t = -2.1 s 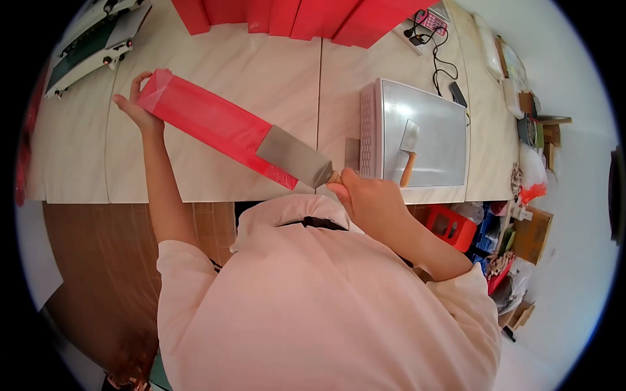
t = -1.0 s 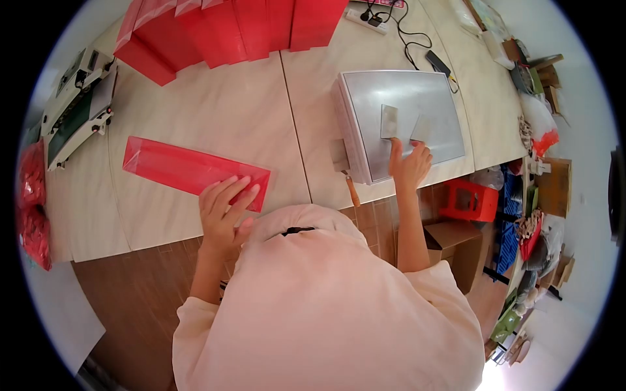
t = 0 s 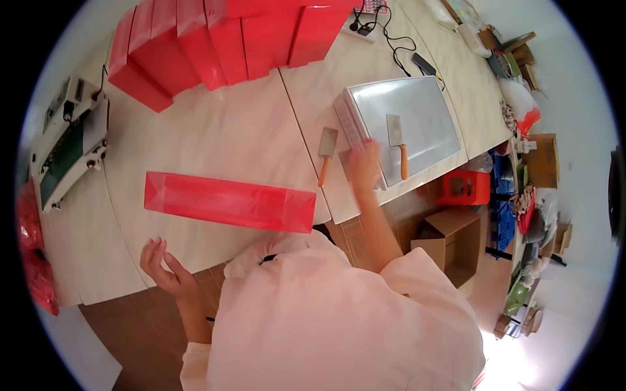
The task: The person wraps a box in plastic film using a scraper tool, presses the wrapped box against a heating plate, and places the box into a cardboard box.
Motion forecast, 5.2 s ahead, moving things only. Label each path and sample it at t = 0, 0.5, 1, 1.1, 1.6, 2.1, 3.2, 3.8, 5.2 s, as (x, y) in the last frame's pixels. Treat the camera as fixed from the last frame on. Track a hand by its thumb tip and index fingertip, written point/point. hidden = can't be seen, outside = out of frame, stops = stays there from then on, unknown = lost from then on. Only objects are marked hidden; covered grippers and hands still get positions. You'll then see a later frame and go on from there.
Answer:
red film-wrapped gift box: (230, 201) (233, 191) (234, 183) (232, 183) (238, 185) (235, 190) (239, 188) (246, 181) (222, 191)
metal scraper with wooden handle: (399, 145) (390, 140) (261, 215) (256, 202) (315, 188) (207, 186) (169, 196) (336, 149) hidden
left hand: (165, 253)/(161, 241) (133, 200)/(153, 172) (134, 192)/(163, 166) (134, 190)/(163, 165) (136, 192)/(164, 167) (142, 190)/(164, 169) (149, 188)/(167, 169) (148, 189)/(163, 166) (210, 222)/(218, 216)
right hand: (357, 148)/(367, 144) (390, 153)/(397, 158) (272, 233)/(285, 216) (267, 218)/(282, 203) (317, 213)/(331, 213) (208, 208)/(217, 194) (170, 214)/(180, 203) (336, 168)/(341, 175) (190, 223)/(165, 181)

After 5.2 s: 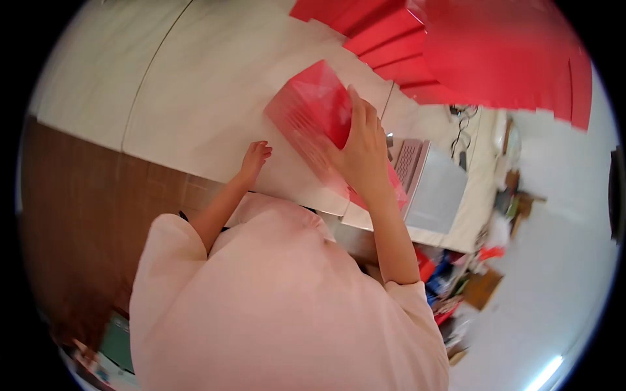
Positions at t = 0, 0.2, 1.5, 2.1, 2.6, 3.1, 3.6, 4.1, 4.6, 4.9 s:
red film-wrapped gift box: (328, 132) (323, 144) (478, 252) (478, 206) (497, 222) (502, 223) (499, 221) (499, 220) (504, 222) (499, 220)
left hand: (261, 141)/(266, 141) (267, 138)/(274, 141) (464, 245)/(468, 215) (452, 201)/(454, 178) (484, 219)/(480, 180) (508, 218)/(504, 186) (504, 215)/(498, 181) (503, 214)/(497, 181) (503, 222)/(496, 192) (496, 218)/(488, 184)
right hand: (325, 138)/(355, 91) (336, 127)/(370, 82) (486, 275)/(489, 265) (486, 227)/(491, 221) (507, 239)/(512, 220) (510, 231)/(510, 215) (507, 229)/(509, 215) (507, 229)/(510, 215) (514, 231)/(514, 216) (509, 230)/(508, 216)

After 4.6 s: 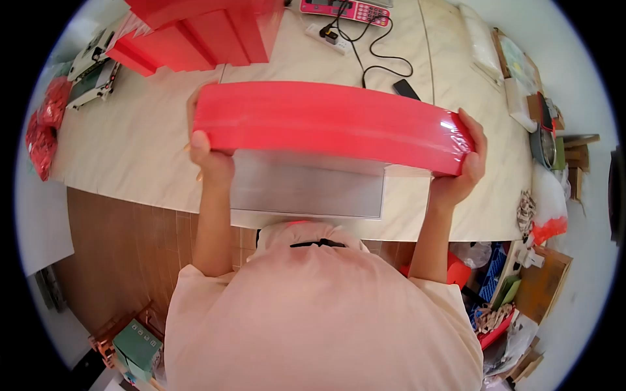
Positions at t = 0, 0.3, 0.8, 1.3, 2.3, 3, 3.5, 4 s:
red film-wrapped gift box: (331, 125) (295, 128) (291, 125) (322, 133) (219, 103) (304, 125) (303, 142) (305, 140)
left hand: (186, 132)/(211, 86) (149, 140)/(168, 95) (125, 140)/(145, 98) (199, 123)/(224, 77) (137, 139)/(152, 134) (172, 117)/(177, 102) (168, 125)/(184, 103) (167, 122)/(188, 101)
right hand: (475, 152)/(462, 112) (423, 149)/(408, 111) (407, 146)/(397, 107) (470, 178)/(457, 138) (322, 175)/(336, 109) (365, 184)/(365, 150) (436, 148)/(426, 110) (433, 151)/(421, 114)

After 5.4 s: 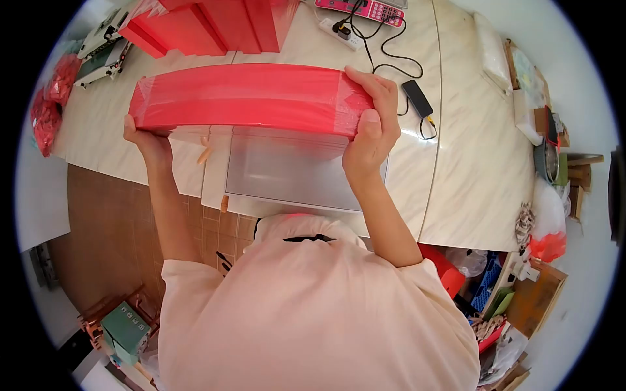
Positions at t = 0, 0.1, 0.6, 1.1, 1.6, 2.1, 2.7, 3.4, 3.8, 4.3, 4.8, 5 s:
red film-wrapped gift box: (249, 106) (257, 105) (318, 112) (253, 118) (238, 111) (304, 121) (319, 124) (326, 126) (295, 110) (243, 111) (309, 101) (318, 101)
left hand: (121, 114)/(145, 92) (121, 111)/(147, 88) (184, 100)/(222, 68) (177, 143)/(190, 131) (139, 146)/(165, 124) (166, 128)/(195, 114) (157, 118)/(170, 87) (219, 102)/(213, 65) (171, 97)/(183, 60) (114, 122)/(124, 91) (152, 89)/(161, 58) (176, 80)/(190, 48)
right hand: (372, 107)/(353, 74) (382, 110)/(363, 76) (458, 154)/(464, 113) (281, 137)/(248, 56) (357, 155)/(382, 89) (387, 174)/(395, 148) (455, 189)/(466, 129) (511, 166)/(488, 122) (496, 157)/(466, 110) (361, 111)/(358, 73) (434, 135)/(428, 99) (450, 142)/(447, 106)

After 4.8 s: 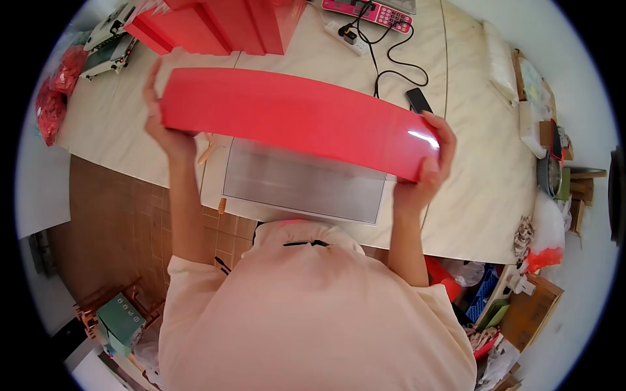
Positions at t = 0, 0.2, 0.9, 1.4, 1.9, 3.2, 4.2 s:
red film-wrapped gift box: (301, 117) (311, 117) (202, 136) (219, 137) (301, 154) (325, 163) (322, 137)
left hand: (147, 99)/(158, 65) (170, 90)/(186, 55) (197, 133)/(206, 130) (153, 143)/(176, 138) (168, 124)/(182, 107) (175, 122)/(192, 91) (198, 148)/(221, 89)
right hand: (430, 156)/(428, 116) (447, 164)/(447, 123) (245, 147)/(226, 71) (250, 172)/(255, 26) (403, 204)/(425, 157) (450, 187)/(451, 147) (483, 198)/(479, 141)

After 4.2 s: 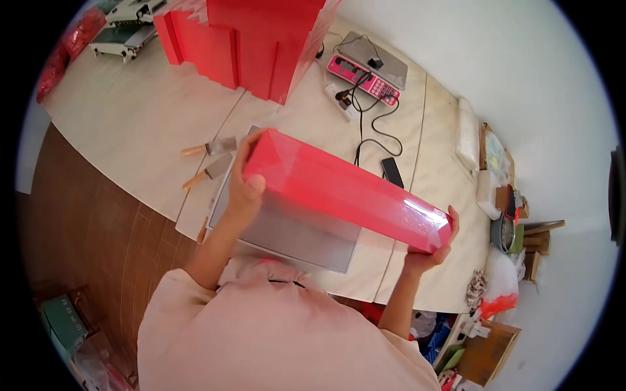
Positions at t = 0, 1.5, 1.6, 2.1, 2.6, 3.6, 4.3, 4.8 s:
red film-wrapped gift box: (347, 194) (376, 202) (399, 230) (437, 262) (417, 239) (301, 200) (312, 202) (300, 221)
left hand: (258, 178)/(265, 130) (342, 228)/(337, 167) (383, 275)/(398, 205) (466, 251)/(454, 211) (416, 161)/(422, 159) (240, 176)/(246, 168) (256, 186)/(255, 173) (242, 210)/(238, 191)
right hand: (450, 245)/(448, 206) (430, 229)/(414, 210) (430, 233)/(411, 215) (429, 262)/(411, 249) (429, 262)/(416, 259) (364, 207)/(356, 198) (364, 214)/(364, 204) (355, 235)/(356, 222)

